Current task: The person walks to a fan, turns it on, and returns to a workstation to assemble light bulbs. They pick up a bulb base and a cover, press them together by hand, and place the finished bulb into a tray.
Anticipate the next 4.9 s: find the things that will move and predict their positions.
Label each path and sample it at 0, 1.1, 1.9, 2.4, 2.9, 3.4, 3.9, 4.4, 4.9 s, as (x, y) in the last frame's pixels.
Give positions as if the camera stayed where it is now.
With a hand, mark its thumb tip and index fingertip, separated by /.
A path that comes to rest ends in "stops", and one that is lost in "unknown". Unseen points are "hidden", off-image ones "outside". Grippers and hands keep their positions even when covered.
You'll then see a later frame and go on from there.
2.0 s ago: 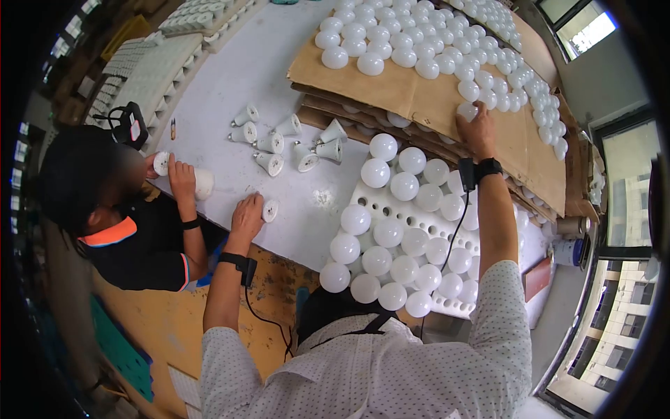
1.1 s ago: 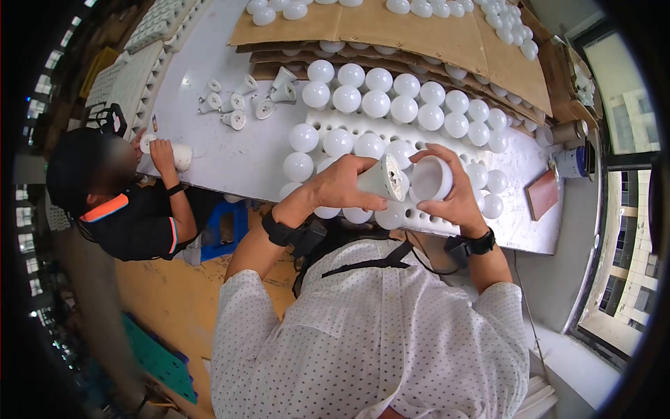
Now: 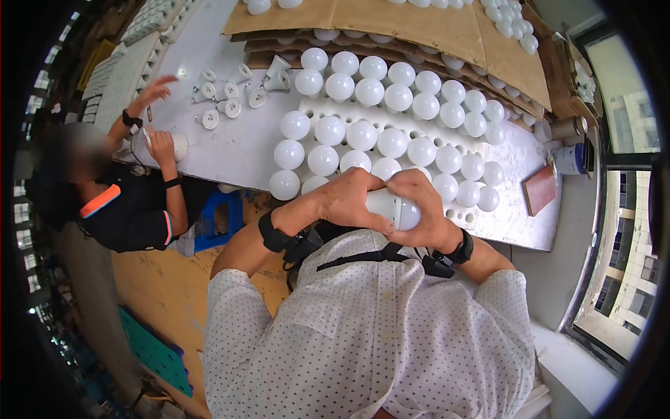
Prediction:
white bulb base: (208, 118) (208, 118) (208, 118) (238, 120) (213, 122) (353, 186) (368, 207) (373, 215) (431, 194)
white dome bulb cover: hidden hidden (404, 0) (423, 15) (518, 89) (412, 181) (402, 207) (399, 218) (462, 204)
left hand: (387, 228)/(386, 203) (225, 120)/(225, 117) (211, 136)/(207, 123) (230, 118)/(230, 109) (226, 129)/(219, 121) (353, 219)/(361, 182) (367, 238)/(369, 207) (376, 239)/(375, 216) (395, 215)/(400, 181)
right hand: (385, 224)/(392, 186) (435, 161)/(437, 139) (390, 5)/outside (400, 19)/outside (499, 88)/(520, 60) (396, 209)/(402, 146) (392, 235)/(389, 180) (375, 232)/(381, 184) (440, 214)/(462, 186)

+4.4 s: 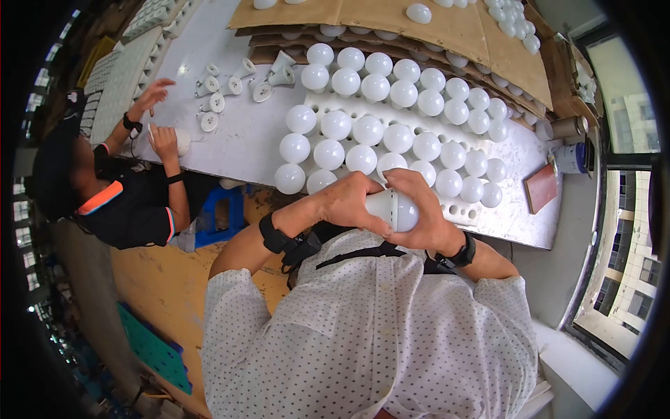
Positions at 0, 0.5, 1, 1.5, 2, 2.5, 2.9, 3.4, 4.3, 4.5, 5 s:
white bulb base: (380, 207) (438, 187) hidden hidden hidden hidden hidden hidden hidden hidden hidden
white dome bulb cover: (405, 212) (466, 199) (442, 209) stops
white bulb base: (207, 122) (207, 122) (207, 122) (207, 122) (209, 121) (229, 132) (226, 127) (390, 180) (392, 196) (393, 198) (415, 207)
white dome bulb cover: (419, 13) (419, 13) (419, 13) (419, 13) (434, 25) (437, 20) (492, 99) (436, 180) (418, 199) (418, 202) (438, 214)
left hand: (384, 231)/(382, 209) (402, 208)/(407, 175) (264, 110)/(264, 104) (207, 138)/(208, 129) (203, 123)/(204, 113) (230, 143)/(221, 131) (235, 133)/(238, 120) (393, 210)/(398, 178) (395, 220)/(390, 199) (397, 220)/(392, 199) (421, 233)/(414, 207)
right hand: (383, 225)/(390, 176) (446, 207)/(469, 179) (433, 220)/(438, 193) (419, 33)/(425, 9) (430, 32)/(439, 13) (430, 28)/(434, 10) (483, 113)/(494, 76) (419, 213)/(435, 157) (406, 227)/(407, 172) (401, 225)/(403, 173) (419, 222)/(430, 195)

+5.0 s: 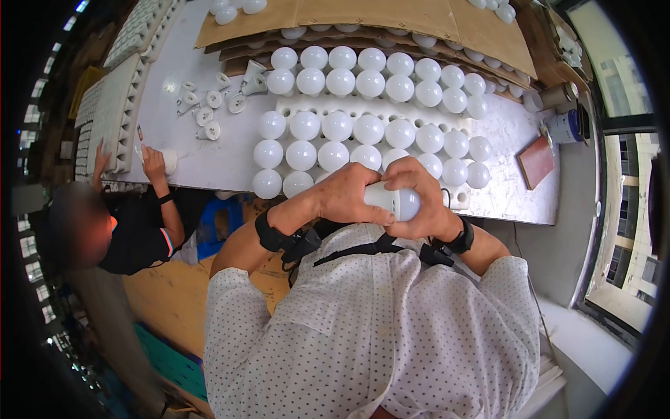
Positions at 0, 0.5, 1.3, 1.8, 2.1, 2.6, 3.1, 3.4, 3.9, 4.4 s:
white bulb base: (381, 199) (499, 175) hidden hidden hidden hidden hidden hidden hidden hidden
white dome bulb cover: (407, 203) (532, 189) (474, 203) stops
white bulb base: (210, 131) (210, 131) (210, 131) (210, 131) (210, 131) (220, 134) (211, 149) (187, 159) (373, 210) (393, 226)
white dome bulb cover: hidden hidden outside outside outside outside outside (468, 41) (425, 203) (430, 232)
left hand: (389, 225)/(382, 199) (353, 146)/(359, 132) (264, 151)/(268, 145) (212, 162)/(211, 155) (199, 157)/(190, 144) (213, 142)/(210, 125) (218, 150)/(208, 143) (191, 163)/(194, 147) (372, 244)/(379, 201) (397, 262)/(396, 226)
right hand: (387, 214)/(392, 185) (508, 194)/(532, 172) (483, 163)/(488, 126) (322, 3)/outside (309, 4)/outside outside outside (453, 47)/(467, 20) (414, 236)/(418, 173) (416, 259)/(415, 206)

